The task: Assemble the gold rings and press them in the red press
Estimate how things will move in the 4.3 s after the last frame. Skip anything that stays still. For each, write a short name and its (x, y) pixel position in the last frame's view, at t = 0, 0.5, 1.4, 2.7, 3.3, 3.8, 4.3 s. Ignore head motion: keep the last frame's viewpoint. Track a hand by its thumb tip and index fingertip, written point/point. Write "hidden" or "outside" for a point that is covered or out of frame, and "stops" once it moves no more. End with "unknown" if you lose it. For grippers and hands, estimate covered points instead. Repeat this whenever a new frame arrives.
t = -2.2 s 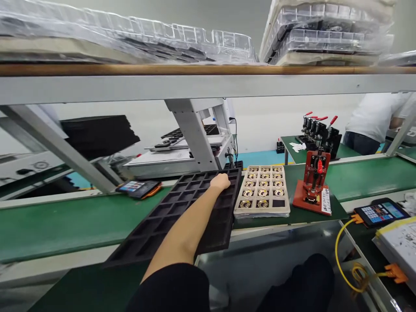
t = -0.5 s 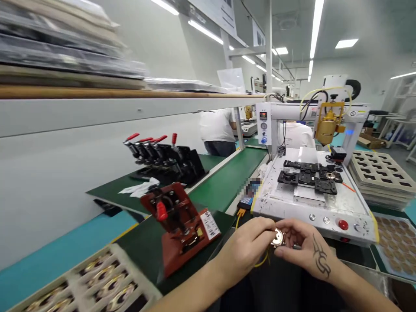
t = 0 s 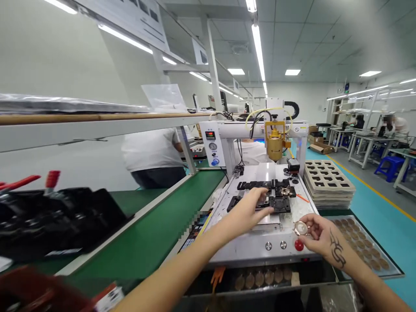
gold ring: (301, 228) (327, 202) (284, 190) (283, 181) stops
gold ring: (285, 191) (286, 190) (250, 201) (280, 295) (277, 309) (276, 310) (281, 296)
round brown disc: hidden hidden hidden hidden hidden (288, 276) (282, 284)
left hand: (273, 210)/(272, 193) (288, 189)/(285, 187) (253, 209)/(255, 201) outside/(286, 295) outside/(286, 306) outside/(283, 311) outside/(286, 294)
right hand: (296, 237)/(296, 226) (323, 207)/(325, 199) (285, 193)/(283, 191) (292, 281)/(288, 285) (289, 288)/(283, 282) (292, 297)/(284, 296) outside

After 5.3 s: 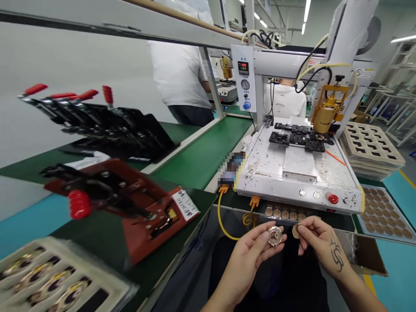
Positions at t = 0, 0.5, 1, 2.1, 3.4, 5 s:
gold ring: (275, 236) (271, 237) (273, 238) (278, 237) (245, 226) (156, 227)
gold ring: (161, 227) (161, 227) (161, 227) (161, 227) (161, 227) (51, 274)
round brown disc: (296, 231) (288, 239) (282, 239) (279, 237) hidden hidden
left hand: (271, 232)/(276, 225) (267, 238)/(274, 226) (270, 236)/(278, 225) (279, 245)/(282, 229) (205, 222)/(207, 215) (90, 268)/(94, 255)
right hand: (298, 227)/(298, 231) (290, 232)/(294, 242) (285, 232)/(288, 241) (284, 238)/(290, 247) (247, 234)/(238, 221) (162, 229)/(154, 224)

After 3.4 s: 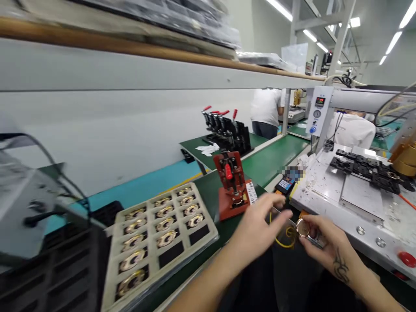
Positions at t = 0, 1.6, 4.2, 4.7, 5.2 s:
gold ring: (304, 228) (238, 200) stops
gold ring: (239, 203) (206, 201) (48, 251) (37, 264) (37, 264)
gold ring: (133, 282) (133, 282) (133, 282) (124, 288) (200, 234)
left hand: (286, 207)/(286, 204) (215, 207)/(215, 201) (92, 236)/(87, 229) (127, 297)/(130, 286) (199, 234)/(199, 239)
right hand: (302, 236)/(298, 221) (239, 203)/(236, 198) unknown

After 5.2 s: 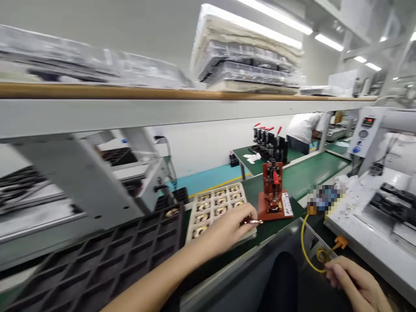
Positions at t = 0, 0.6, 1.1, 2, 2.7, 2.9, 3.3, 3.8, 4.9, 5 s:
gold ring: hidden outside outside outside outside (393, 262) (396, 311) (393, 308) (396, 287) (395, 287)
gold ring: (254, 222) (397, 262) outside outside outside stops
clear sheet of brown discs: hidden hidden (403, 286) (403, 286) (403, 286) (403, 286) (383, 285) (381, 284) (373, 281) (373, 281)
left hand: (254, 221)/(253, 226) (395, 258)/(407, 270) outside outside (395, 245)/(405, 239) (374, 268)/(382, 261) outside outside (388, 287)/(389, 293) (386, 287)/(389, 292)
right hand: (330, 272)/(326, 275) (385, 268)/(385, 250) outside outside outside outside outside outside outside outside

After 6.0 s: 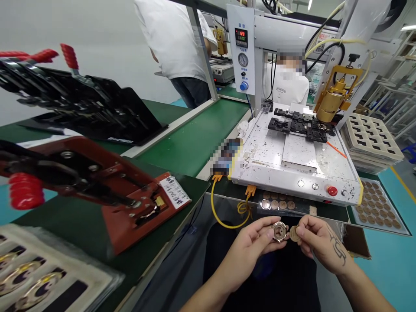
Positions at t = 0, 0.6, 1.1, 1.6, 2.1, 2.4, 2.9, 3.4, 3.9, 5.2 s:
gold ring: (279, 231) (280, 234) (280, 236) (278, 234) (271, 226) (260, 232) (239, 242) (188, 227) (146, 207) (82, 252)
gold ring: (147, 213) (147, 213) (147, 213) (147, 213) (147, 213) (147, 213) (147, 213) (147, 213) (147, 213) outside
round brown disc: (294, 233) (281, 236) (282, 237) (280, 233) (273, 223) (265, 225) hidden hidden hidden hidden
red-handled press lever: (26, 191) (26, 191) (26, 191) (26, 191) (26, 191) (26, 191) (26, 191) outside outside (26, 110)
left hand: (278, 228)/(283, 219) (279, 233)/(286, 221) (281, 234)/(288, 222) (286, 239)/(288, 225) (272, 232)/(267, 211) (267, 233)/(265, 230) (235, 232)/(239, 221) outside (111, 222)/(106, 231) unknown
right hand: (296, 228)/(301, 237) (284, 232)/(291, 241) (285, 231)/(291, 241) (284, 232)/(290, 243) (276, 225)/(279, 231) (266, 229)/(269, 232) (256, 234)/(242, 221) (223, 208)/(219, 190) (177, 203)/(172, 191) outside

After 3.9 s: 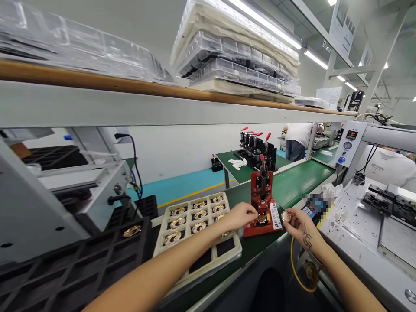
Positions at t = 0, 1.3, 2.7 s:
gold ring: (287, 216) (259, 222) (259, 222)
gold ring: (262, 219) (224, 224) (90, 245)
red-handled press lever: (262, 159) (266, 159) (270, 190)
left hand: (261, 215)/(257, 218) (227, 224)/(226, 218) (114, 235)/(110, 230)
right hand: (285, 224)/(284, 214) (272, 144)/(260, 156) (286, 282)/(282, 277)

